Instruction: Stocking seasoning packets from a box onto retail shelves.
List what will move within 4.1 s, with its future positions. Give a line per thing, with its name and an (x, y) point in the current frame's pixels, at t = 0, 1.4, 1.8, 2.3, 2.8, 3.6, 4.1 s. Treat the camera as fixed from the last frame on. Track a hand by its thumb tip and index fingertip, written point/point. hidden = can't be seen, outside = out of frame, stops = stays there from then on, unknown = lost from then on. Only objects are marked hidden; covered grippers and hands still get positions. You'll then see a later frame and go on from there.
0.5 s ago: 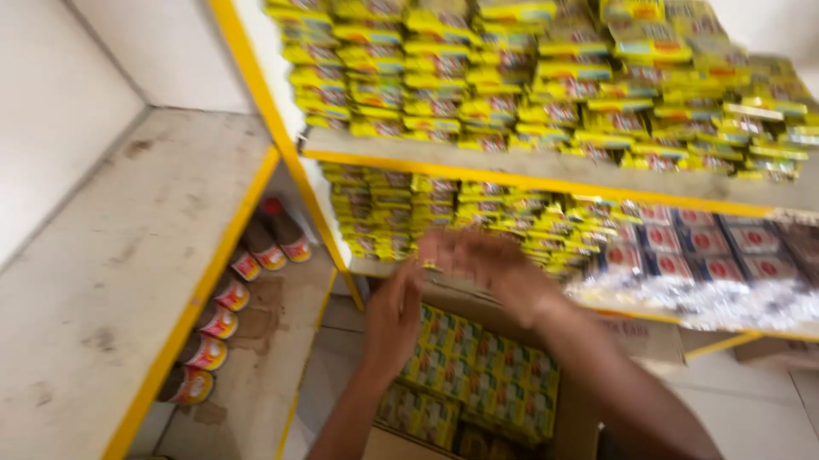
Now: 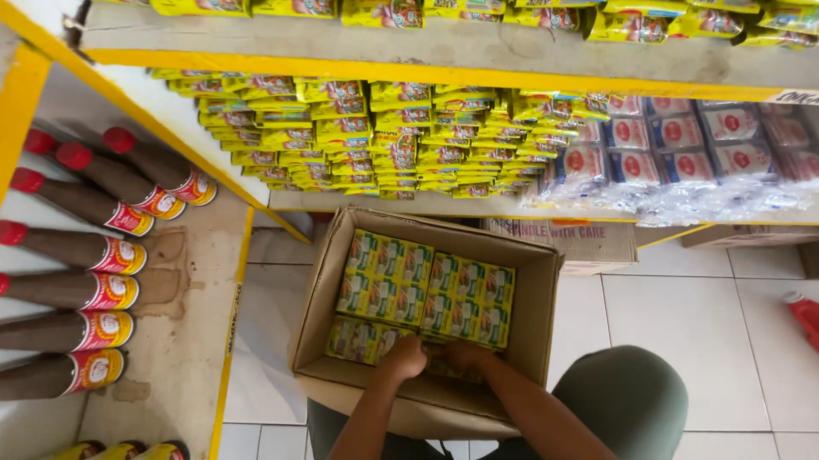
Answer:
bundle of yellow Magic Sarap seasoning packets: hidden hidden (450, 360) (446, 331) (446, 330) (407, 309) hidden
left hand: (423, 351)/(416, 350) (411, 332)/(409, 330) (422, 319)/(419, 327) (431, 323)/(423, 304) (417, 318)/(405, 302) (386, 337)/(371, 293) outside
right hand: (436, 359)/(435, 361) (430, 370)/(427, 364) (457, 356)/(445, 340) (456, 311)/(455, 281) (477, 320)/(474, 287) (448, 310)/(436, 278) outside

